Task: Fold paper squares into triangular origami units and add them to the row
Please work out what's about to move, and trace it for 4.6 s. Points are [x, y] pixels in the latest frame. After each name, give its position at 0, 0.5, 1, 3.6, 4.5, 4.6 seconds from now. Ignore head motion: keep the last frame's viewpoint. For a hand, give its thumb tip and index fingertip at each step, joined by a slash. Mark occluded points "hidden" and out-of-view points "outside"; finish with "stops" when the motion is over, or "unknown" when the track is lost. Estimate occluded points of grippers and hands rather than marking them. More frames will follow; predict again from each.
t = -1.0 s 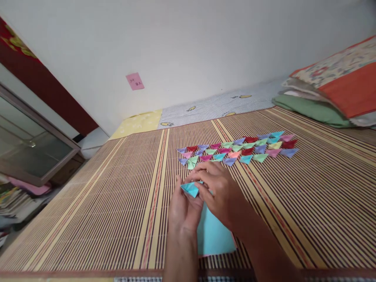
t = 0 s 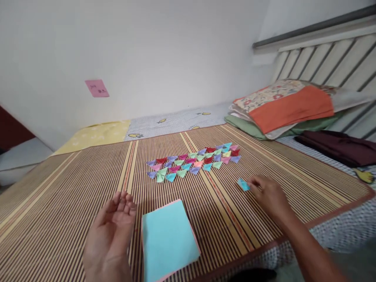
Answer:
folded blue origami triangle: [243, 184] [213, 189] [250, 158] [245, 157] stops
left hand: [117, 199]/[119, 194] [112, 202]/[112, 197] [120, 201]/[116, 196] [115, 203]/[112, 198] [99, 209]/[97, 205] [100, 208]/[98, 205]
right hand: [250, 181]/[250, 186] [219, 185]/[219, 191] [256, 152]/[254, 157] [250, 148]/[252, 145] [161, 184]/[162, 181] [163, 182]/[165, 184]

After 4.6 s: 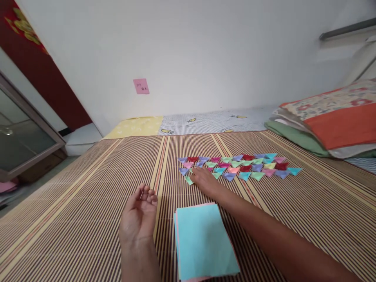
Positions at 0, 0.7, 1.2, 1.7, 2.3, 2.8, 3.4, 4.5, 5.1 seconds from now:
blue paper square: [204, 240] [204, 240] [204, 240] [204, 240] [199, 237] [202, 225] [215, 196] [199, 199] [198, 181]
left hand: [142, 189]/[141, 186] [146, 189]/[145, 185] [145, 189]/[145, 186] [145, 189]/[145, 186] [149, 187]/[149, 185] [153, 187]/[154, 184] [190, 188]/[191, 183] [195, 187]/[190, 182] [204, 186]/[203, 195]
right hand: [192, 179]/[193, 181] [190, 175]/[191, 170] [201, 158]/[199, 161] [197, 277]/[188, 246] outside/[190, 248] [206, 238]/[212, 250] [230, 172]/[221, 170] [217, 184]/[211, 186] [220, 175]/[217, 175]

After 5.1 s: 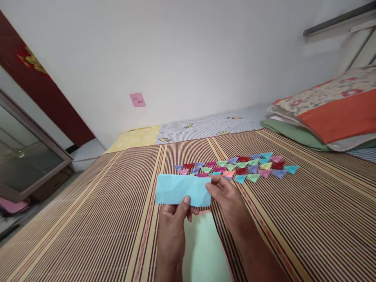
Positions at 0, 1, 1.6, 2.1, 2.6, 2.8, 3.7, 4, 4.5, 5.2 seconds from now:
blue paper square: [183, 190] [180, 190] [188, 185] [186, 187] [181, 189] [182, 189] [180, 193] [180, 193] [179, 195] [173, 196]
left hand: [190, 195]/[191, 204] [181, 194]/[181, 202] [190, 195]/[192, 192] [193, 195]/[191, 195] [185, 192]/[186, 196] [184, 192]/[187, 198] [187, 194]/[182, 195] [185, 194]/[179, 191] [185, 194]/[177, 189] [184, 195]/[179, 196]
right hand: [205, 183]/[205, 182] [214, 187]/[206, 177] [204, 189]/[206, 197] [199, 193]/[204, 201] [198, 194]/[202, 204] [199, 192]/[203, 202] [189, 199]/[195, 198] [186, 201]/[194, 206] [195, 194]/[204, 207] [184, 202]/[187, 210]

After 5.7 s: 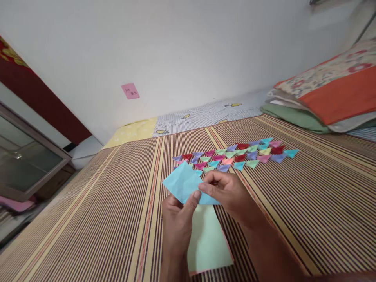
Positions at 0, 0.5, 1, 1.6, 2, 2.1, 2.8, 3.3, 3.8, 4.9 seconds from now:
blue paper square: [187, 185] [195, 184] [196, 186] [191, 190] [186, 181] [187, 180] [189, 181] [186, 181] [193, 184] [193, 193]
left hand: [201, 190]/[201, 185] [199, 192]/[197, 198] [192, 188]/[200, 204] [188, 184]/[189, 182] [187, 184]/[192, 186] [187, 185]/[194, 189] [194, 186]/[197, 188] [191, 185]/[190, 186] [198, 188]/[201, 195] [192, 188]/[192, 188]
right hand: [198, 184]/[203, 191] [204, 186]/[212, 193] [209, 185]/[209, 191] [207, 194]/[195, 193] [198, 183]/[201, 191] [198, 183]/[203, 191] [198, 183]/[205, 188] [196, 184]/[203, 186] [206, 181]/[205, 176] [198, 179]/[200, 189]

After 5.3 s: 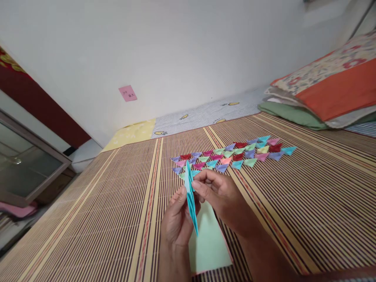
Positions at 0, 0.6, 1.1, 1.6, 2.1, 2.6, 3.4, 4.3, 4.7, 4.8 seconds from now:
blue paper square: [191, 194] [193, 194] [192, 191] [187, 202] [180, 193] [176, 187] [183, 187] [190, 191] [191, 191] [188, 192]
left hand: [190, 188]/[190, 188] [186, 186]/[190, 190] [182, 183]/[188, 186] [181, 186]/[182, 189] [174, 184]/[174, 180] [181, 184]/[175, 181] [179, 185]/[178, 191] [182, 186]/[177, 182] [182, 188]/[183, 183] [179, 187]/[179, 182]
right hand: [192, 184]/[195, 191] [194, 186]/[194, 190] [196, 184]/[201, 192] [189, 186]/[181, 190] [187, 189]/[192, 194] [188, 190]/[196, 198] [192, 180]/[197, 193] [187, 183]/[192, 190] [192, 179]/[203, 194] [191, 181]/[203, 195]

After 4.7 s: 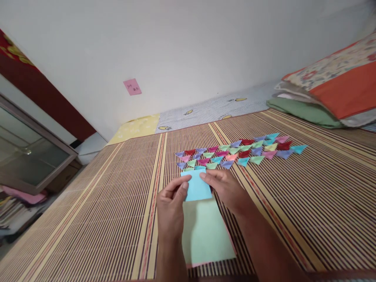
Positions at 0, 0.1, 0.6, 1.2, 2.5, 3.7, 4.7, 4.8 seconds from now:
blue paper square: [196, 185] [193, 186] [191, 183] [192, 186] [191, 188] [194, 190] [189, 187] [188, 187]
left hand: [188, 181]/[188, 177] [185, 181]/[185, 175] [181, 180]/[188, 179] [182, 181]/[188, 181] [192, 186]/[188, 185] [196, 185]/[195, 188] [189, 182]/[187, 188] [188, 182]/[186, 189]
right hand: [198, 173]/[209, 188] [197, 175]/[209, 189] [200, 169]/[201, 180] [201, 178]/[196, 173] [199, 187]/[192, 176] [201, 176]/[203, 182] [197, 177]/[200, 182] [197, 177]/[200, 182]

